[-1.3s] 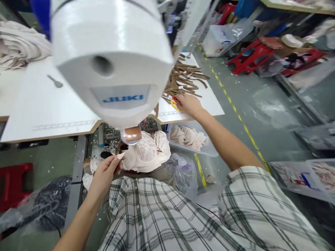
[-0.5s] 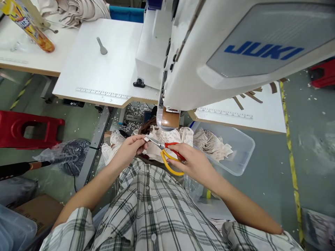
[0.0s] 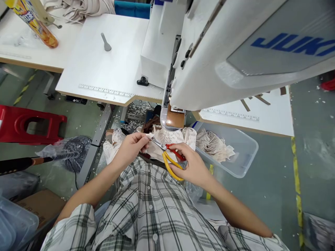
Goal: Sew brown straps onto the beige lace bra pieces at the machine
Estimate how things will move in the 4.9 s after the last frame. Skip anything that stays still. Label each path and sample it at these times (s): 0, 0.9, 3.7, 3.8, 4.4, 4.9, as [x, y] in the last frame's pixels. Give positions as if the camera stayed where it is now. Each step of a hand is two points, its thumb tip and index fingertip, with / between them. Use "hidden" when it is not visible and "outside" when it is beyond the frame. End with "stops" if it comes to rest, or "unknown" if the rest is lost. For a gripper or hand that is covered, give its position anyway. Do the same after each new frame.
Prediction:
red and yellow scissors: [172, 158] [245, 95] stops
beige lace bra: [166, 143] [173, 145] [170, 127] [172, 126] [177, 129] [185, 132]
left hand: [150, 136]/[149, 144] [154, 136]/[154, 146] [174, 136]/[171, 113] stops
right hand: [170, 163]/[168, 149] [214, 122]/[221, 110] unknown

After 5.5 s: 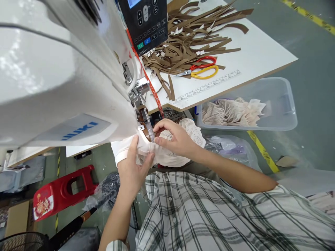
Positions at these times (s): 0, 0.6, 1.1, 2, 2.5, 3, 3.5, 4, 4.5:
beige lace bra: [157, 148] [168, 150] [166, 151] [173, 178] [188, 136] [169, 139] [169, 144] [176, 136] [176, 136]
beige lace bra: hidden hidden hidden hidden hidden [132, 178] [130, 180] [155, 201] [214, 197]
left hand: [151, 154]/[134, 137] [162, 181]/[161, 166] [158, 183]/[160, 192] unknown
right hand: [153, 141]/[156, 134] [165, 161]/[171, 165] [171, 181]/[173, 184] [167, 211]/[163, 201] [236, 121]/[251, 104] [166, 159]/[157, 141] [171, 162]/[166, 138] [156, 211]/[165, 207] [231, 209]/[213, 189]

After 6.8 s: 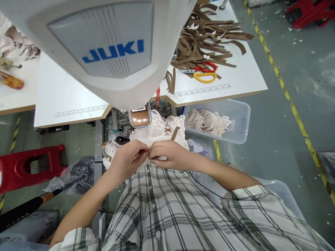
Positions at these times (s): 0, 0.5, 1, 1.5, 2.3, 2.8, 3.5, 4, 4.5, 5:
beige lace bra: [149, 156] [152, 160] [149, 156] [154, 148] [157, 142] [158, 140] [152, 138] [160, 131] [162, 129] [163, 129]
left hand: [145, 152]/[148, 153] [148, 149]/[147, 151] [146, 144]/[146, 147] [149, 146]/[152, 145] [151, 142]/[149, 146] [133, 131]/[140, 125] [125, 130]/[140, 123] [138, 131]/[140, 118] [138, 126]/[139, 120] [136, 127]/[141, 118]
right hand: [154, 160]/[151, 164] [152, 153]/[154, 159] [152, 149]/[152, 154] [156, 138]/[161, 145] [155, 144]/[156, 147] [145, 120]/[154, 122] [149, 124]/[142, 119] [151, 115]/[142, 109] [148, 108]/[139, 105] [148, 107]/[138, 105]

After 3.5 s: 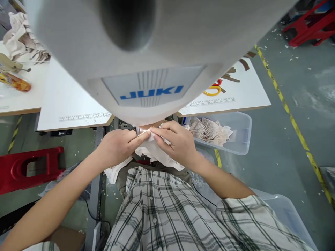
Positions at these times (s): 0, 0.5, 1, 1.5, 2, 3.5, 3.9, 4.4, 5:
red and yellow scissors: [212, 89] [212, 89] [212, 89] [212, 89] [212, 89] [212, 89] [212, 89] [212, 89] [205, 89]
beige lace bra: [160, 151] [169, 145] [171, 143] [172, 144] [173, 144] [159, 154] [160, 155] [167, 148] [167, 152]
left hand: [133, 141]/[148, 135] [146, 143]/[149, 131] [146, 139]/[147, 133] [145, 139]/[149, 131] [145, 139]/[148, 128] [130, 154]/[133, 158] [133, 154]/[137, 158] [139, 149]/[141, 154] [146, 149]/[146, 156]
right hand: [158, 137]/[151, 132] [160, 128]/[151, 121] [157, 121]/[148, 118] [158, 120]/[147, 117] [159, 121]/[151, 113] [135, 155]/[134, 154] [142, 155]/[139, 148] [142, 153]/[138, 152] [205, 91]/[204, 81]

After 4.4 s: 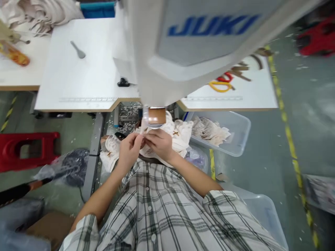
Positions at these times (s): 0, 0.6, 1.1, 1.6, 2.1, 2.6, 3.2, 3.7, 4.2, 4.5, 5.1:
red and yellow scissors: [221, 84] [209, 83] [173, 154] [164, 153] [155, 151] [170, 153] [222, 78] stops
beige lace bra: [169, 137] [169, 141] [159, 142] [156, 144] [161, 138] [158, 141] [166, 142] [169, 151] [174, 143] [173, 133] [171, 131]
left hand: [140, 136]/[142, 141] [148, 136]/[147, 144] [139, 136]/[143, 141] [136, 137]/[138, 144] [137, 136]/[139, 142] [134, 133]/[137, 136] [134, 133]/[134, 133] [165, 138]/[164, 148] [161, 130]/[161, 135] [154, 125]/[154, 118] [151, 120]/[151, 114]
right hand: [143, 141]/[139, 140] [212, 83]/[212, 72] [174, 160]/[173, 148] [165, 156]/[162, 146] [155, 155]/[153, 144] [170, 154]/[167, 145] [181, 127]/[179, 124] [184, 130]/[171, 143] [172, 118]/[170, 121] [163, 101]/[165, 102] [159, 96]/[161, 98]

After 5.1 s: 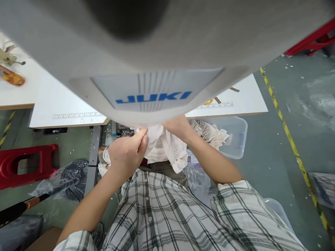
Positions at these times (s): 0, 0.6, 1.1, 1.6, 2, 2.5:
beige lace bra: [165, 146] [167, 147] [168, 147] [167, 147] [164, 147] [163, 155]
left hand: [144, 137]/[144, 130] [144, 138]/[145, 129] [142, 138]/[143, 131] [137, 136]/[139, 131] [140, 140]/[138, 131] [140, 146]/[141, 140]
right hand: [151, 112]/[153, 114] [151, 110]/[151, 110] [152, 111]/[152, 113] [155, 113]/[153, 116] [154, 114]/[149, 115] [164, 126]/[164, 135]

